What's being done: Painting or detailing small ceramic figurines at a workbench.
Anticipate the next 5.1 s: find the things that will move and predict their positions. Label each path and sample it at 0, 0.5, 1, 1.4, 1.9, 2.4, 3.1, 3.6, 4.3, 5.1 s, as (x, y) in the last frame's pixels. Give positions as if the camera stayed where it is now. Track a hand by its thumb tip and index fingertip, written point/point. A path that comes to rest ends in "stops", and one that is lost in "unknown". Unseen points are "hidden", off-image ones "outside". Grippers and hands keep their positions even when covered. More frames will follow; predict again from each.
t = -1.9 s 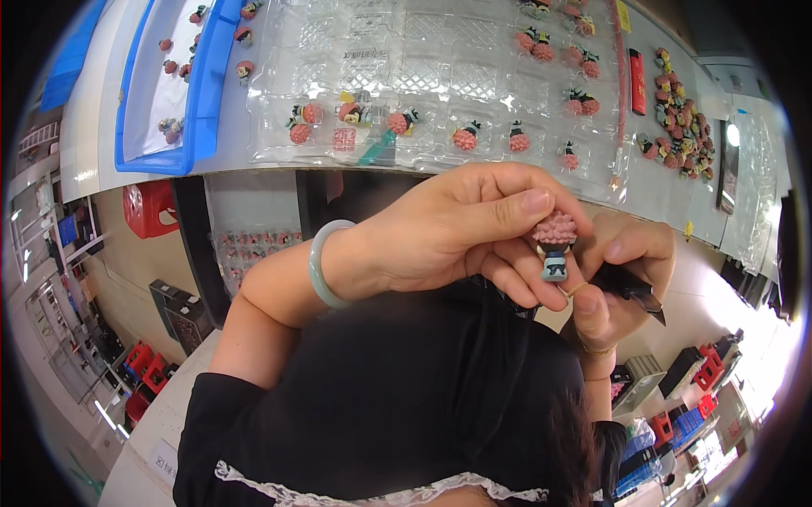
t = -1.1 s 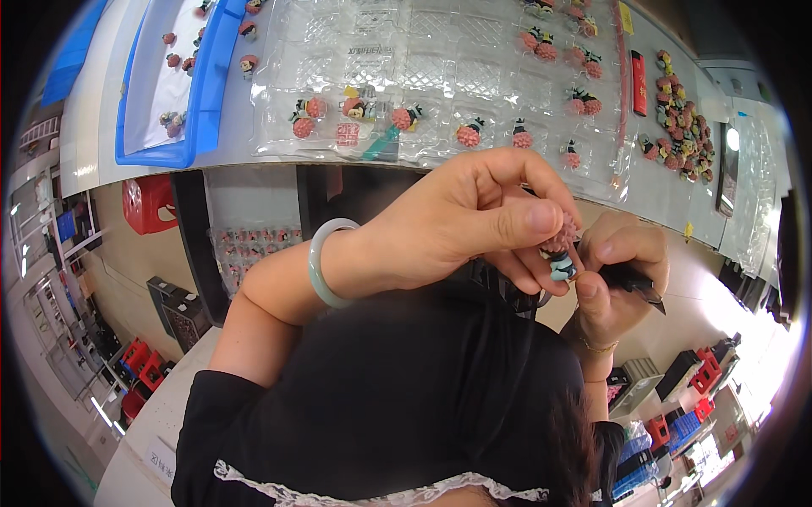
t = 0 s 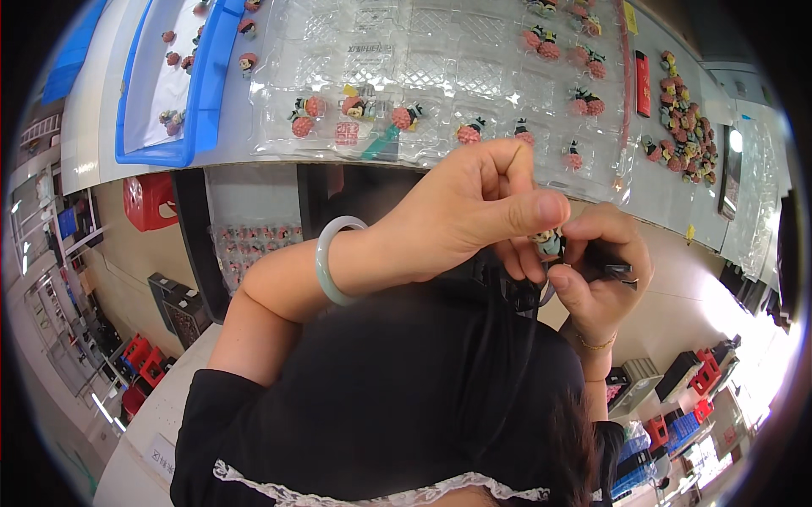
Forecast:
pink-haired miniature figurine: (547, 238) (539, 210) (540, 225) (553, 17) hidden hidden hidden hidden hidden hidden
pink-haired miniature figurine: (533, 38) (533, 38) (533, 38) (533, 38) (533, 38) (562, 113) (583, 216) (567, 209) (582, 248) (543, 227)
black craft knife: (609, 266) (602, 274) (608, 249) (594, 238) (632, 246) (611, 258) (623, 266) (619, 269) (626, 308) (655, 260)
small yellow sticker: hidden hidden hidden hidden hidden hidden (565, 236) (567, 251) (569, 272) (672, 238)
left hand: (554, 199)/(525, 211) (536, 159)/(526, 187) (552, 195)/(528, 204) (551, 285)/(526, 252) unknown
right hand: (541, 266)/(572, 229) (556, 234)/(568, 233) (552, 229)/(566, 224) (539, 273)/(555, 230) (597, 260)/(606, 222) (569, 264)/(584, 246) (558, 246)/(588, 239) (561, 236)/(581, 236) (551, 279)/(583, 275) (657, 238)/(656, 243)

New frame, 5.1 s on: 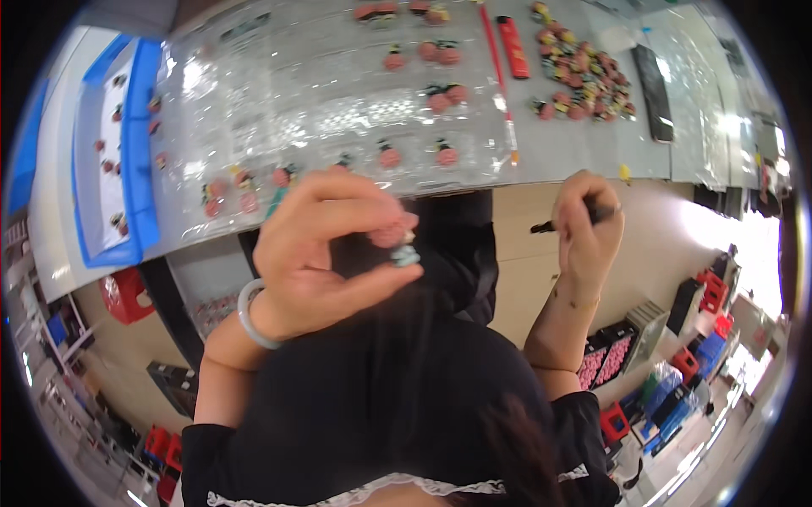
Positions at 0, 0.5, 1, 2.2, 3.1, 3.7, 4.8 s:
pink-haired miniature figurine: (396, 238) (431, 226) (428, 249) (430, 265) (428, 271) (429, 271) (424, 265)
black craft knife: (577, 219) (640, 210) (510, 278) (468, 259) (453, 258) (450, 259) (445, 249)
small yellow sticker: (603, 188) (630, 172) hidden hidden hidden hidden hidden
left hand: (410, 269)/(403, 217) (421, 269)/(420, 197) (434, 285)/(402, 237) (431, 341)/(422, 232) (430, 346)/(419, 241) (430, 347)/(423, 241) (429, 326)/(417, 234)
right hand: (571, 196)/(574, 201) (633, 174)/(638, 187) (450, 269)/(468, 238) (425, 279)/(452, 235) (412, 296)/(443, 243) (413, 294)/(444, 243) (409, 289)/(447, 239)

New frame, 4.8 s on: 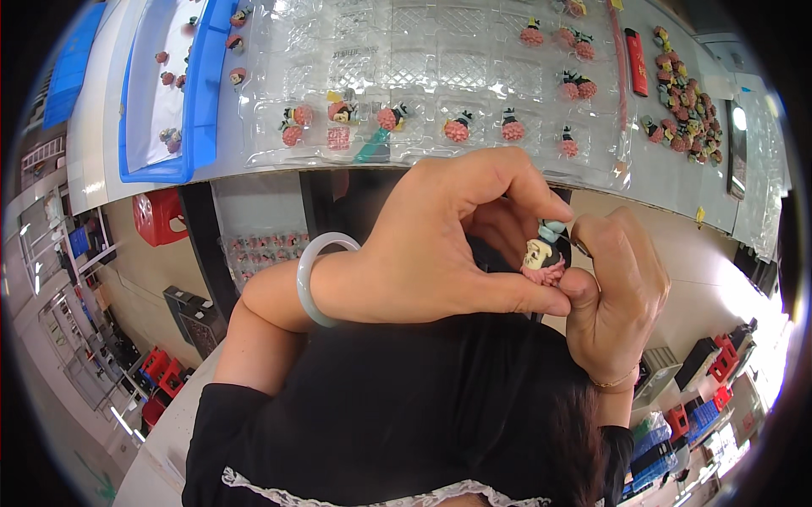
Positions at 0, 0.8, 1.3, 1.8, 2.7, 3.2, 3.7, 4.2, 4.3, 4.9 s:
black craft knife: (579, 243) (574, 246) (572, 248) (581, 253) (597, 262) (577, 252) (577, 251) (583, 254) (583, 254) (580, 247)
left hand: (542, 321)/(564, 220) (541, 316)/(566, 222) (541, 315)/(567, 225) (543, 316)/(569, 228) (532, 327)/(560, 219) (541, 328)/(560, 221) (539, 332)/(561, 225) (540, 338)/(564, 227) (542, 339)/(566, 224) (543, 327)/(564, 221)

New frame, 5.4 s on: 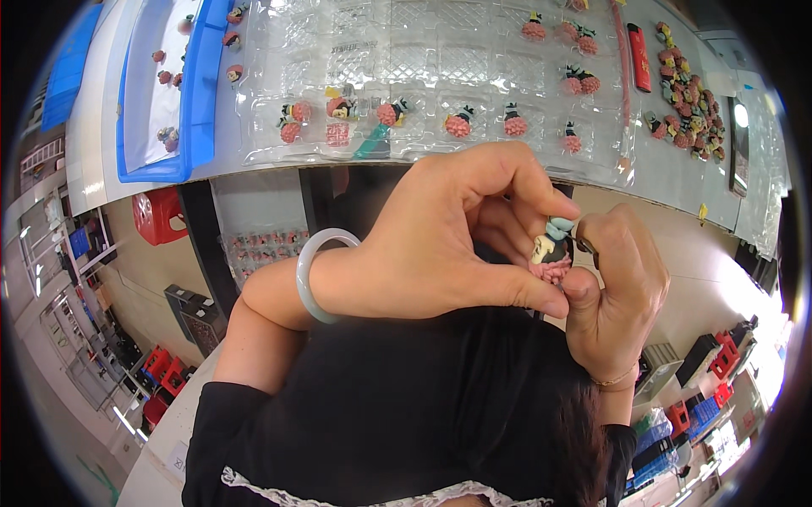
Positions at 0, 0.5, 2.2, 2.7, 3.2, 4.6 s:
pink-haired miniature figurine: (552, 251) (563, 256) (552, 261) (551, 267) (554, 271) (567, 265)
black craft knife: (585, 247) (598, 252) (586, 255) (585, 261) (586, 265) (600, 257)
left hand: (546, 327)/(566, 218) (556, 333)/(582, 224) (546, 332)/(579, 223) (541, 341)/(578, 229) (541, 344)/(579, 234) (543, 357)/(586, 225)
right hand: (532, 278)/(578, 247) (543, 280)/(590, 248) (546, 272)/(595, 265) (541, 283)/(590, 264) (539, 287)/(588, 271) (544, 287)/(592, 258)

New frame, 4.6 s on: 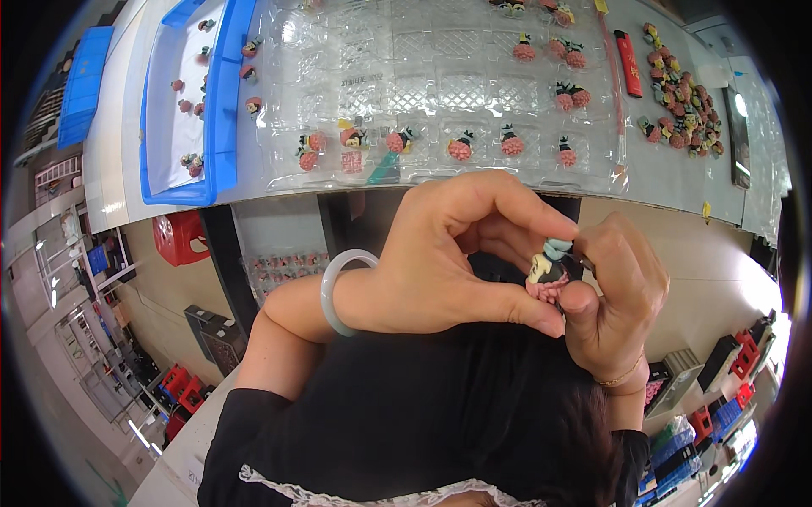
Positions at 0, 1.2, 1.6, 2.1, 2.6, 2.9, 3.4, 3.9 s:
pink-haired miniature figurine: (549, 271) (533, 227) (527, 240) (522, 251) (530, 261) (526, 259) (524, 257) (519, 255)
black craft knife: (584, 262) (662, 250) (655, 137) (628, 230) (587, 256) (581, 256) (584, 260) (583, 249)
red paintbrush: (618, 91) (692, 261) (660, 98) (615, 84) stops
left hand: (535, 357)/(564, 233) (544, 265)/(558, 197) (538, 277)/(558, 190) (531, 323)/(551, 201) (527, 342)/(562, 229) (522, 342)/(558, 229) (522, 344)/(559, 229) (534, 311)/(535, 213)
right hand: (530, 292)/(579, 264) (657, 263)/(645, 243) (650, 139)/(655, 140) (621, 217)/(619, 208) (543, 270)/(613, 255) (541, 270)/(610, 251) (539, 279)/(607, 257) (552, 254)/(574, 233)

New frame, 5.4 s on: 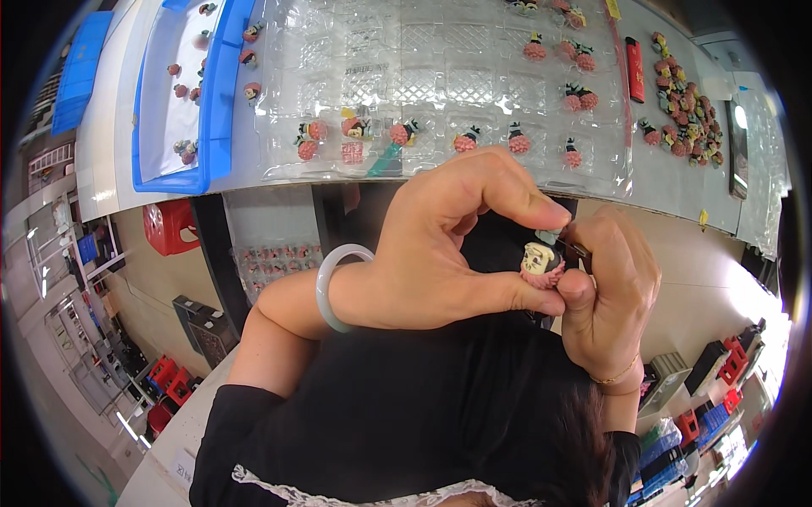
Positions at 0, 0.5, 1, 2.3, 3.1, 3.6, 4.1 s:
pink-haired miniature figurine: (543, 260) (543, 253) (541, 250) (175, 120) stops
pink-haired miniature figurine: (354, 128) (354, 128) (354, 128) (337, 124) (539, 228) (538, 242) (540, 233)
black craft knife: (581, 255) (585, 251) (582, 246) (640, 227) (655, 231) (718, 243) (707, 247)
small yellow sticker: (348, 113) (348, 113) (348, 113) (343, 110) (647, 190) (701, 225) (696, 219)
left hand: (537, 309)/(550, 226) (538, 318)/(547, 216) (534, 311)/(548, 213) (337, 136)/(330, 119) (527, 242)/(539, 211) (525, 265)/(541, 220) (526, 259)/(545, 212)
right hand: (536, 277)/(572, 243) (539, 276)/(574, 242) (531, 272)/(569, 236) (629, 234)/(621, 230) (606, 205)/(613, 201) (711, 220)/(711, 224) (702, 227)/(704, 219)

